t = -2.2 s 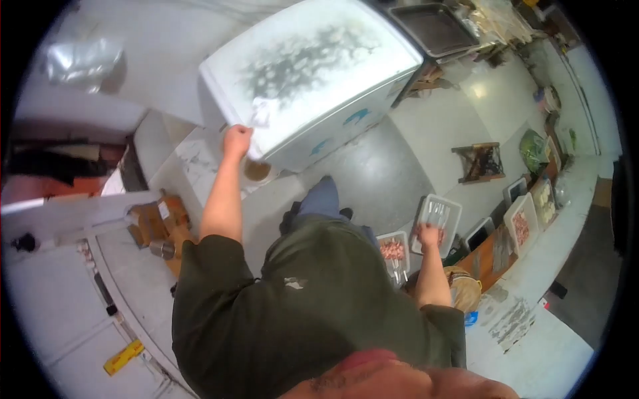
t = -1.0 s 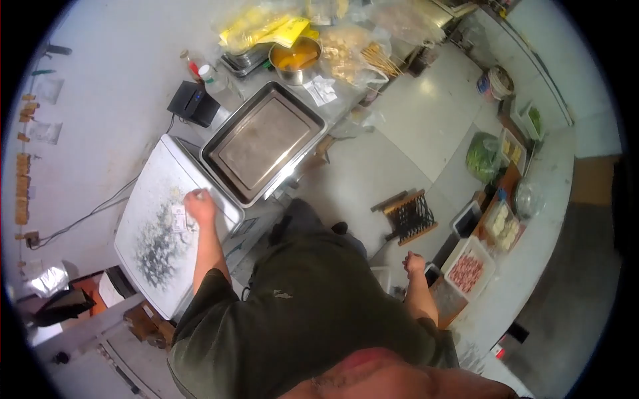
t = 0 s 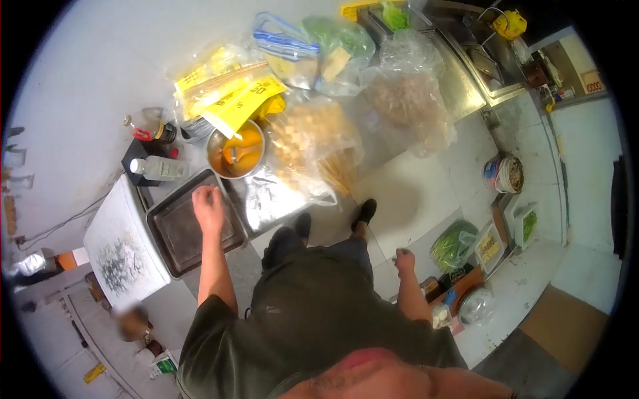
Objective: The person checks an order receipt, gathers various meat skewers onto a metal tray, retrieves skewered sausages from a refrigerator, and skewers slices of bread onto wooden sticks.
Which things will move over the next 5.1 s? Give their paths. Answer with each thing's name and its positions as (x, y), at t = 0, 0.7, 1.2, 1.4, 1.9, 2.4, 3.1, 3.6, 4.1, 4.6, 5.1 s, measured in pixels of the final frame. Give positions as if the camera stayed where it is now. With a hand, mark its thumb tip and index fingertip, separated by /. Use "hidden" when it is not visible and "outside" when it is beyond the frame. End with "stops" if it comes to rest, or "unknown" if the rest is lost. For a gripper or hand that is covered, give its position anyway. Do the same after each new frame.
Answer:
clear bread bag with blue print: (288, 53) (289, 44) (285, 78) (282, 85) (274, 106) (271, 102) (272, 97) (269, 105) (273, 95) (283, 96) (273, 117)
slice of white bread: hidden hidden hidden hidden hidden hidden hidden hidden hidden (246, 125) (201, 269)
slice of white bread: hidden hidden hidden hidden hidden hidden hidden hidden hidden (254, 136) (196, 266)
left hand: (217, 188)/(215, 189) (285, 39)/(284, 33) (281, 80)/(269, 81) (281, 92)/(277, 90) (295, 98)/(297, 85) (288, 90)/(287, 76) (293, 86)/(291, 75) (282, 100)/(280, 91) (283, 88)/(286, 78) (241, 149)/(235, 126) (204, 280)/(193, 275)
right hand: (397, 250)/(399, 248) (412, 163)/(414, 157) (361, 83)/(359, 79) (327, 56)/(324, 57) (297, 65)/(297, 72) (300, 62)/(299, 68) (300, 60)/(299, 66) (299, 59)/(299, 65) (298, 55)/(298, 64) (284, 33)/(284, 34) (223, 74)/(225, 72)

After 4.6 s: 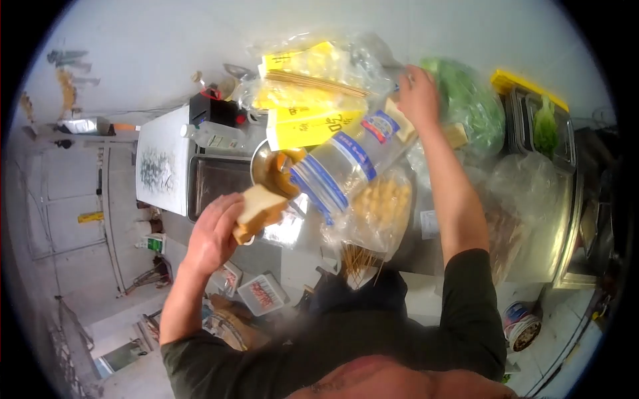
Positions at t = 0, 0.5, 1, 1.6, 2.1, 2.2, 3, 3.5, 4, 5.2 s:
clear bread bag with blue print: (349, 158) (319, 176) stops
slice of white bread: (260, 203) (200, 250) (190, 248) (193, 249) (194, 248) (195, 248) (196, 270) (200, 270) (175, 240) (146, 190)
slice of white bread: (260, 221) (186, 243) (175, 242) (178, 242) (179, 241) (181, 241) (177, 266) (185, 265) (153, 237) hidden
small bunch of wooden skewers: hidden hidden (274, 53) (265, 41) outside outside (286, 63) (282, 33) (213, 38) (162, 210)
left hand: (242, 227)/(243, 205) (194, 258)/(189, 248) (185, 255)/(181, 246) (188, 257)/(183, 248) (189, 257)/(184, 248) (189, 258)/(185, 249) (193, 279)/(188, 272) (196, 280)/(192, 273) (169, 243)/(171, 239) (142, 194)/(147, 188)
right hand: (399, 76)/(401, 74) (311, 79)/(317, 76) (291, 70)/(298, 69) (282, 57)/(288, 53) (282, 14)/(288, 11) (269, 19)/(277, 15) (299, 71)/(308, 67) (289, 47)/(301, 40) (218, 65)/(227, 66) (163, 220)/(166, 219)

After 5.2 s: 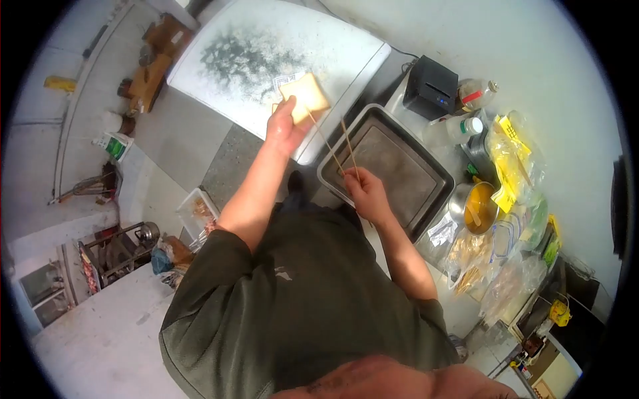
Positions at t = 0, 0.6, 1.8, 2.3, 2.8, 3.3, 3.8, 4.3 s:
slice of white bread: (305, 96) (296, 78) (265, 88) stops
small bunch of wooden skewers: (350, 160) (343, 149) (312, 108) (301, 104) (295, 104) (284, 95) (285, 92) (274, 101)
left hand: (292, 97)/(298, 93) (281, 79)/(288, 74) (247, 71)/(261, 70) (232, 79)/(242, 80) (221, 87)/(230, 90) (217, 102)/(223, 100) (220, 104)/(224, 101) (230, 96)/(236, 100)
right hand: (347, 178)/(344, 177) (336, 169)/(335, 166) (302, 131)/(299, 133) (293, 132)/(290, 135) (287, 130)/(286, 134) (272, 122)/(269, 129) (273, 116)/(269, 118) (265, 129)/(260, 132)

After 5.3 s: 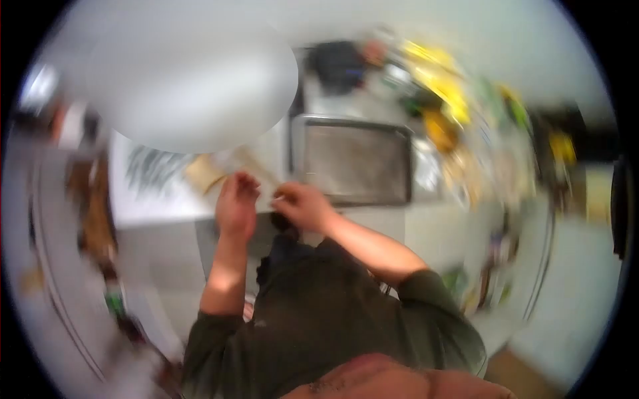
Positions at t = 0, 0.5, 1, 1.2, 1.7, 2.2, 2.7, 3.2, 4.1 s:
slice of white bread: (202, 173) (202, 173) (202, 173) (202, 173) (201, 170) (196, 157) (248, 131) (235, 132) (236, 129)
small bunch of wooden skewers: (262, 175) (415, 208) (465, 215) (479, 217) (344, 199) (347, 186) (313, 170) (309, 177) (305, 176)
left hand: (231, 178)/(242, 175) (403, 216)/(407, 216) (300, 207)/(296, 206) (239, 223)/(236, 225) (209, 171)/(195, 177) (208, 166)/(197, 158) (239, 140)/(243, 127) (226, 143)/(228, 130) (229, 140)/(231, 128)
right hand: (276, 203)/(279, 198) (410, 240)/(407, 237) (524, 258)/(527, 253) (478, 226)/(475, 218) (341, 224)/(338, 230) (354, 212)/(351, 217) (329, 196)/(326, 195) (327, 199)/(325, 199) (323, 203)/(320, 202)

